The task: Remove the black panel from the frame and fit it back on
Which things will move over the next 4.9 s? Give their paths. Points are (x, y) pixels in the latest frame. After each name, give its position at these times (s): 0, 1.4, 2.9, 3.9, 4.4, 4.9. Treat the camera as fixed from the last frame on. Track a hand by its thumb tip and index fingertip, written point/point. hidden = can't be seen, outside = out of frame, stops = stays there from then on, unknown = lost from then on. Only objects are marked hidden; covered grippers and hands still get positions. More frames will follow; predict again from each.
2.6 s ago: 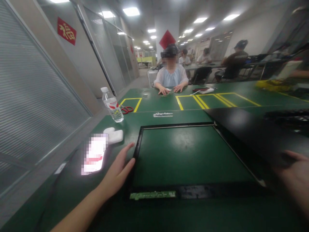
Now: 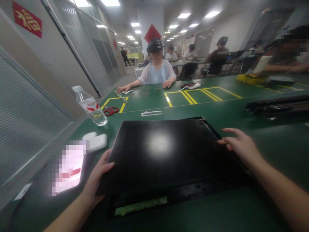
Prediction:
black flat panel: (167, 152) (169, 152) (167, 150) (173, 152) stops
left hand: (117, 161)/(119, 148) (124, 161)/(126, 148) (121, 154)/(129, 149) (129, 163)/(135, 159) (127, 163)/(134, 156) (127, 163)/(132, 157)
right hand: (223, 138)/(222, 131) (226, 138)/(222, 134) (223, 140)/(221, 140) stops

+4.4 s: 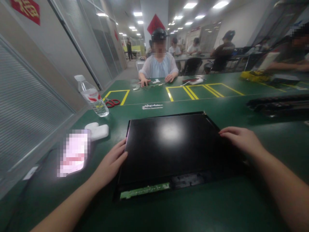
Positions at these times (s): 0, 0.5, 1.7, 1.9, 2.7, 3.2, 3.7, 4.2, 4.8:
left hand: (128, 152)/(135, 146) (128, 152)/(132, 147) (128, 150)/(132, 149) (128, 150)/(133, 147) (128, 152)/(129, 148) (132, 150)/(128, 150) stops

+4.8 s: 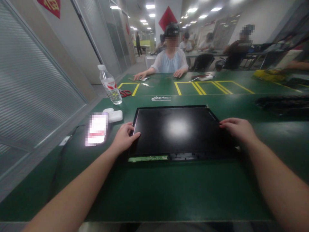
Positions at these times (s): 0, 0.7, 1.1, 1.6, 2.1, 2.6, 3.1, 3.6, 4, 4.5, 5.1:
left hand: (139, 133)/(135, 132) (139, 134)/(135, 132) (139, 133)/(136, 133) (143, 148)/(145, 136) (141, 154)/(147, 142) (140, 153)/(146, 142) (140, 153)/(145, 142) (141, 151)/(144, 138) (133, 134)/(132, 128) (133, 136)/(132, 133) (132, 135)/(134, 134)

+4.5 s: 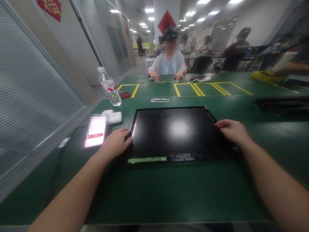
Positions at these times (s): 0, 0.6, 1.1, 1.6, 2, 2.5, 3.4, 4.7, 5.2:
black flat panel: (174, 131) (174, 131) (175, 130) (175, 131) (174, 131) (172, 129) (172, 127) (173, 127) (176, 119)
left hand: (132, 137)/(131, 134) (132, 137)/(133, 136) (133, 134)/(128, 140) (133, 135)/(128, 138) (130, 133)/(128, 138) (128, 128)/(124, 130) (133, 132)/(135, 125) (139, 131)/(136, 125) (134, 126)/(131, 119)
right hand: (222, 130)/(215, 126) (220, 127)/(216, 126) (220, 126)/(220, 127) (219, 128)/(219, 127) (219, 129)/(217, 128) (219, 129)/(218, 128) (219, 128)/(217, 128) (217, 124)/(218, 120) unknown

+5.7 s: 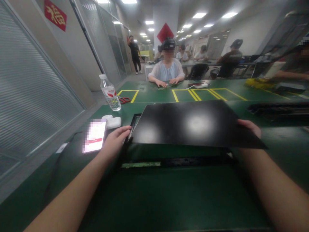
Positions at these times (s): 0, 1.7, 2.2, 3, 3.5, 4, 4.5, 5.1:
black flat panel: hidden (249, 121) (248, 120) (243, 116) (197, 117) (176, 129) (163, 127) (167, 131)
left hand: (131, 131)/(131, 128) (152, 171)/(158, 151) (152, 171)/(158, 150) (150, 152)/(154, 144) (131, 126)/(137, 129) (132, 133)/(133, 129) (125, 126)/(125, 122) (128, 136)/(125, 126)

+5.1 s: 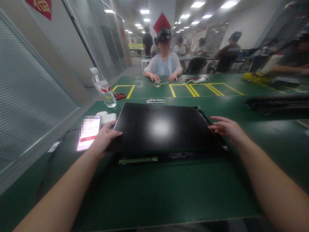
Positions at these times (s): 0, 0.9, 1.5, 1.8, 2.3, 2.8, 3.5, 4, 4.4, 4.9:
left hand: (123, 133)/(120, 122) (131, 134)/(128, 123) (133, 135)/(130, 125) (133, 134)/(129, 125) (128, 132)/(129, 128) stops
right hand: (214, 124)/(210, 118) (215, 124)/(211, 121) (214, 124)/(211, 122) (212, 126)/(210, 124) (212, 126)/(210, 125) stops

